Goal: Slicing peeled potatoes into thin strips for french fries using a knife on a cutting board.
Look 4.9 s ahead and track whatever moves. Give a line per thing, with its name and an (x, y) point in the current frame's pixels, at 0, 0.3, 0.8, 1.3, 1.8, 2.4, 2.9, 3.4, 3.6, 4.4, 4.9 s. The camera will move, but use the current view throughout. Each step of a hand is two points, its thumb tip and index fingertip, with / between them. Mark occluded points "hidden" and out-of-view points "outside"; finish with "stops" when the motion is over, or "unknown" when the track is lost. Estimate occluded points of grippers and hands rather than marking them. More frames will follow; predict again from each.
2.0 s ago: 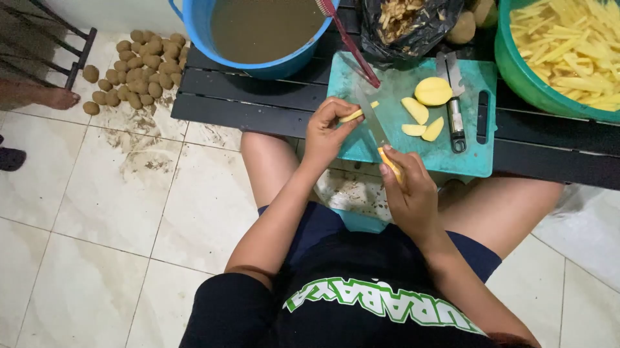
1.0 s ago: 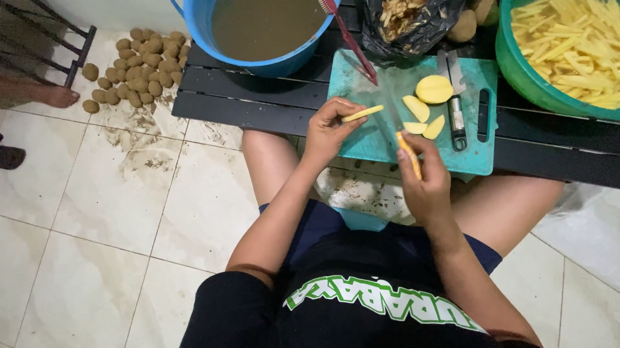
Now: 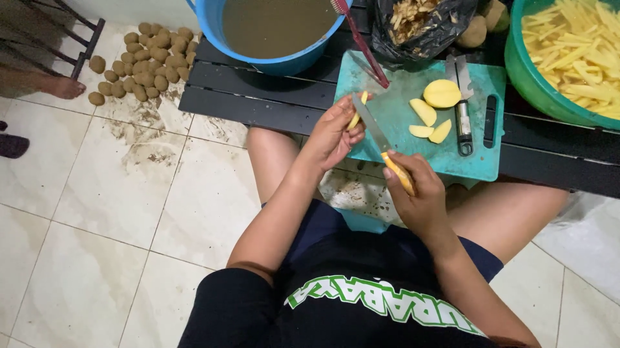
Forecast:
orange-handled knife: (381, 145) (378, 148) (375, 148) (372, 140) (373, 137) (401, 124) (377, 142) (376, 136) (378, 136) (377, 153) (384, 149)
left hand: (354, 106)/(367, 94) (353, 102)/(367, 97) (355, 102)/(368, 98) (359, 106)/(371, 104) (364, 112)/(370, 107) (359, 104)/(365, 103) (357, 103)/(367, 101) (361, 109)/(369, 101) (361, 111)/(364, 105) (356, 97)/(364, 110) (362, 101)/(372, 120)
right hand: (386, 168)/(388, 152) (381, 172)/(382, 155) (380, 172)/(380, 156) (378, 164)/(378, 147) (378, 159)/(379, 145) (403, 147)/(408, 132) (381, 165)/(382, 150) (382, 158)/(382, 143) (384, 157)/(384, 143) (380, 177)/(382, 162) (389, 173)/(390, 158)

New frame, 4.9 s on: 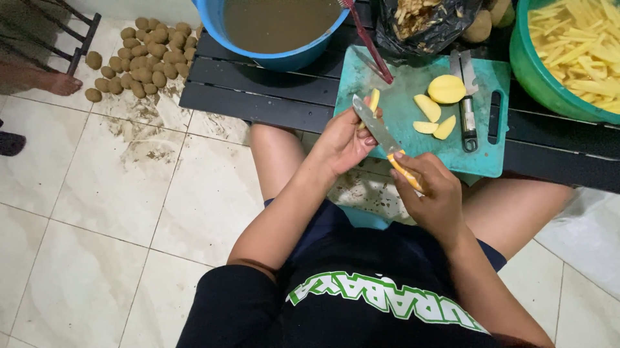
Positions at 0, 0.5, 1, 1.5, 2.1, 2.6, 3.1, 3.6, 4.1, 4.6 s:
orange-handled knife: (387, 145) (385, 152) (496, 107) outside (474, 25) (459, 6) (450, 21) (459, 41) (443, 22) (445, 23)
long peeled potato slice: (373, 104) (370, 103) (360, 104) (378, 111) (378, 111) (378, 112) (377, 113) stops
left hand: (365, 97)/(375, 116) (361, 92)/(364, 110) (353, 99)/(355, 100) (376, 113)/(370, 112) (377, 115)/(369, 113) (376, 116)/(368, 116) (376, 117)/(368, 116) (370, 122)/(367, 102) stops
right hand: (392, 170)/(394, 154) (389, 177)/(392, 159) (492, 128)/(509, 116) (477, 11)/(479, 11) (479, 44)/(489, 42) (458, 30)/(469, 17) (454, 46)/(461, 35) (473, 63)/(475, 54) (449, 40)/(454, 29) (450, 50)/(458, 33)

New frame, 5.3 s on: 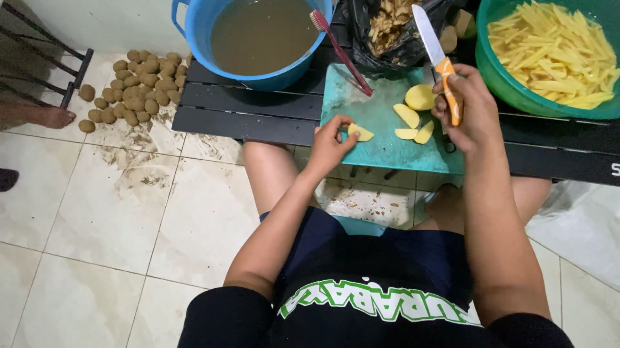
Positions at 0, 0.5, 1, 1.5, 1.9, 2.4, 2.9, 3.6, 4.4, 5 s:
orange-handled knife: (439, 60) (387, 131) (379, 127) (374, 120) (374, 127) (397, 150) (376, 119) (378, 132) (375, 122) (371, 125)
long peeled potato slice: (359, 132) (355, 125) (355, 120) (358, 120) stops
left hand: (356, 137)/(351, 125) (349, 117)/(342, 104) (356, 130)/(350, 117) (359, 132)/(351, 117) (358, 130)/(350, 117) (357, 131)/(349, 118) stops
right hand: (455, 80)/(452, 69) (397, 152)/(398, 135) (387, 145)/(386, 127) (381, 129)/(375, 118) (384, 139)/(378, 132) (407, 160)/(402, 149) (384, 128)/(380, 114) (384, 144)/(379, 131) (381, 132)/(380, 115) (377, 134)/(373, 123)

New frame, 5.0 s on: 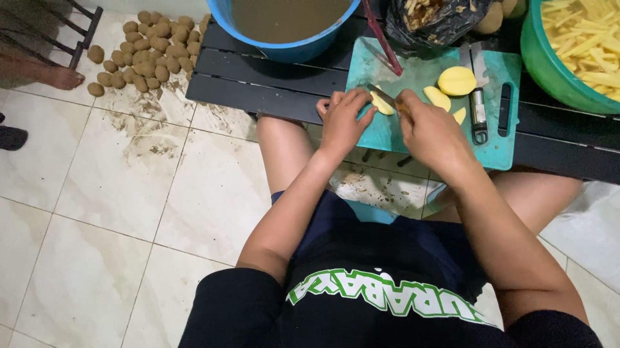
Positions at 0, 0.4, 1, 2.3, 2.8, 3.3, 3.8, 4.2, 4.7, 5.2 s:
orange-handled knife: (396, 104) (402, 115) (417, 114) (402, 122) (402, 132) (405, 131) (413, 142) (441, 128) (457, 125) (478, 130)
left hand: (375, 107)/(373, 100) (376, 106)/(371, 100) (375, 108)/(371, 100) (378, 109)/(375, 108) (379, 108)/(378, 107) (381, 109)/(377, 107) (384, 99)/(369, 111) (377, 108)/(376, 98) (385, 117)/(384, 99) (390, 115)/(381, 99)
right hand: (402, 115)/(398, 102) (409, 127)/(406, 121) (427, 128)/(429, 117) (414, 139)/(411, 129) (408, 152)/(405, 134) (410, 152)/(408, 135) (423, 155)/(423, 144) (456, 142)/(455, 131) (474, 139)/(471, 126) (494, 144)/(491, 133)

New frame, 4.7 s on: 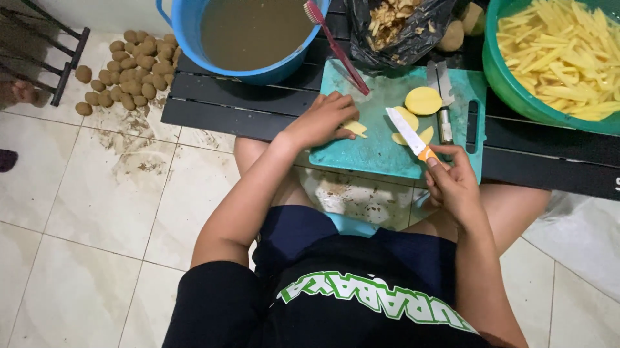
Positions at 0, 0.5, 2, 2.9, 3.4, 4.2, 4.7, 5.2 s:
orange-handled knife: (418, 146) (438, 151) (497, 169) (492, 170) (483, 169) (472, 164) (447, 159) (396, 150)
short peeled potato slice: (399, 138) (399, 138) (399, 138) (399, 138) (399, 138) (399, 138) (381, 128) (363, 117)
left hand: (354, 138)/(353, 121) (360, 135)/(350, 120) (547, 97)/(564, 56) (579, 4)/outside (574, 9)/outside (421, 117)/(430, 102) (396, 120)/(394, 117) (352, 117)/(354, 112)
right hand: (434, 160)/(432, 147) (452, 164)/(450, 153) (513, 187)/(509, 175) (506, 185)/(504, 173) (497, 187)/(494, 173) (485, 180)/(488, 168) (458, 175)/(463, 160) (403, 166)/(403, 150)

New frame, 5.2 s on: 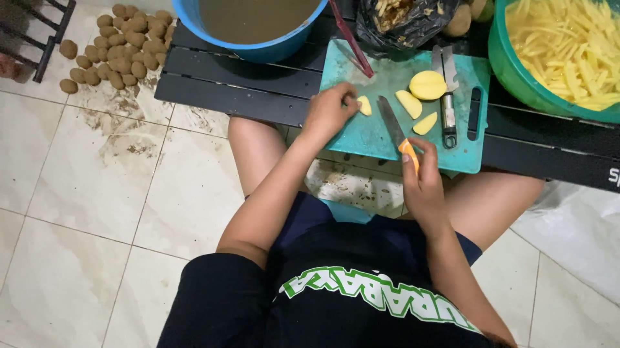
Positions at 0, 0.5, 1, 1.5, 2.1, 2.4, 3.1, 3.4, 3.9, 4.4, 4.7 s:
orange-handled knife: (400, 139) (384, 117) (382, 116) (398, 139) (378, 117) (389, 136) (411, 121) (406, 127) (492, 84) (607, 71) (571, 90)
short peeled potato slice: (363, 105) (365, 104) (367, 104) (366, 104) (366, 106) (366, 104) (365, 104) (367, 106) (470, 34) hidden hidden
left hand: (354, 104)/(356, 99) (361, 107)/(359, 102) (362, 109)/(359, 105) (359, 108)/(356, 106) (359, 107)/(357, 105) (358, 109)/(356, 107) (355, 109)/(355, 109) (358, 111)/(358, 106) (353, 104)/(350, 93) (395, 103)/(399, 91) (410, 118)/(413, 109)
right hand: (407, 156)/(407, 140) (392, 130)/(386, 115) (391, 131)/(387, 124) (409, 158)/(405, 140) (385, 133)/(381, 122) (395, 154)/(393, 142) (423, 129)/(418, 116) (421, 133)/(415, 126) (509, 105)/(513, 84) (610, 95)/outside (577, 120)/(592, 94)

